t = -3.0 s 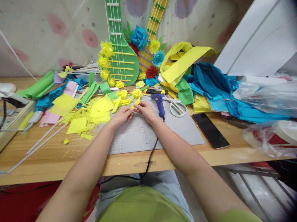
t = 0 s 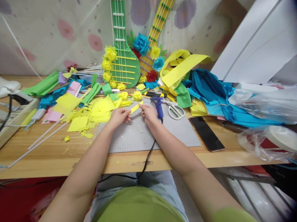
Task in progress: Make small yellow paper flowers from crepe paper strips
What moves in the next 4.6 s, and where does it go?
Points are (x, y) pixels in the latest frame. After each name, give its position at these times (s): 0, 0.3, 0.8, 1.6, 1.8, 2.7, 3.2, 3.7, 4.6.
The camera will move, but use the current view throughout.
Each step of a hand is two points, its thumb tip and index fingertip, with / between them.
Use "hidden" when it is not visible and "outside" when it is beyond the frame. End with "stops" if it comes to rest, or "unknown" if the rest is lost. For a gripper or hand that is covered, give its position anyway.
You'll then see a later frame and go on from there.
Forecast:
yellow crepe paper strip: hidden hidden hidden hidden hidden (127, 103) (125, 101) (123, 103) (114, 98)
left hand: (132, 110)/(129, 115) (130, 110)/(127, 115) (134, 110)/(129, 115) (120, 107)/(116, 104) (118, 107)/(116, 104) (125, 106)/(128, 102) (120, 101)/(120, 101) (123, 107)/(119, 103) (111, 102)/(111, 99)
right hand: (136, 103)/(140, 107) (138, 103)/(141, 107) (142, 104)/(145, 103) (141, 106)/(143, 103) (141, 106)/(142, 103) (133, 109)/(135, 108) (134, 108)/(135, 108) (136, 106)/(138, 108) (133, 108)/(136, 109)

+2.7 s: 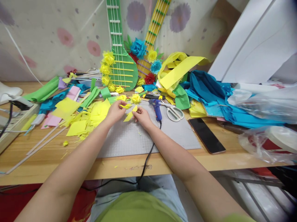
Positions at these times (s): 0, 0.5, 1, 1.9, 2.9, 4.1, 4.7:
yellow crepe paper strip: (125, 107) (123, 104) (122, 106) (112, 101) hidden hidden hidden
left hand: (124, 110)/(126, 105) (118, 104)/(118, 105) (121, 110)/(118, 106) (110, 106)/(110, 102) (132, 113)/(130, 112) (133, 114)/(133, 114) (134, 113)/(133, 117)

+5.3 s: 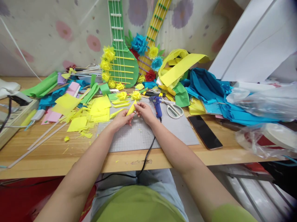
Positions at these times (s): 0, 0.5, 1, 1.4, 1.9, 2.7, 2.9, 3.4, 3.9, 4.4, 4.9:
left hand: (137, 114)/(134, 116) (135, 113)/(133, 112) (131, 113)/(128, 111) (124, 110)/(122, 109) (128, 110)/(123, 110) (129, 108)/(125, 107) (131, 108)/(129, 108) (132, 108)/(133, 109) (134, 110)/(134, 111) (134, 111)/(134, 113) (136, 114)/(136, 115)

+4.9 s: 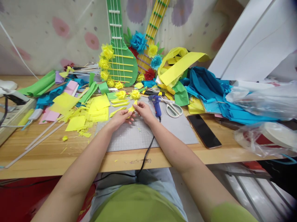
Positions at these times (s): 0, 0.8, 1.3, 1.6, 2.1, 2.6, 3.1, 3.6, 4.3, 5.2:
left hand: (135, 113)/(135, 114) (129, 108)/(128, 113) (131, 110)/(131, 112) (133, 112)/(133, 115) (133, 113)/(134, 114) (133, 112)/(130, 117) (134, 111)/(133, 115) (135, 112)/(134, 115) (135, 114)/(135, 117) (133, 111)/(134, 113)
right hand: (132, 104)/(136, 107) (133, 104)/(136, 107) (131, 106)/(134, 107) (134, 103)/(136, 105) (135, 101)/(137, 105) (129, 108)/(134, 110) (128, 109)/(131, 112) (130, 106)/(133, 110) (135, 102)/(133, 106) (129, 107)/(133, 111)

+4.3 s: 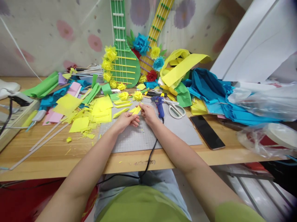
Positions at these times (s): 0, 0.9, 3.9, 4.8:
right hand: (139, 103)/(137, 107) (133, 108)/(137, 112) (146, 100)/(147, 103) (132, 107)/(134, 109)

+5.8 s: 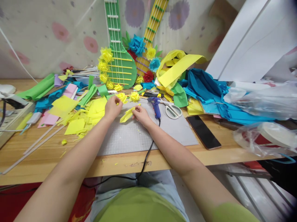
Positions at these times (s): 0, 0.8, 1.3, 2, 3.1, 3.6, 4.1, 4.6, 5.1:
folded yellow crepe paper strips: (128, 115) (132, 115) (127, 114) (126, 115) (128, 115) (128, 114) (130, 110) (128, 113) (132, 109)
yellow crepe paper strip: (119, 101) (121, 111) (125, 115) hidden hidden hidden hidden hidden hidden
left hand: (120, 103)/(121, 102) (121, 107)/(122, 109) (125, 109)/(125, 109) (127, 110)/(126, 110) (129, 112)/(132, 115) (130, 114)/(132, 117) (131, 114)/(131, 119) (130, 113)/(132, 117) (132, 114)/(133, 119)

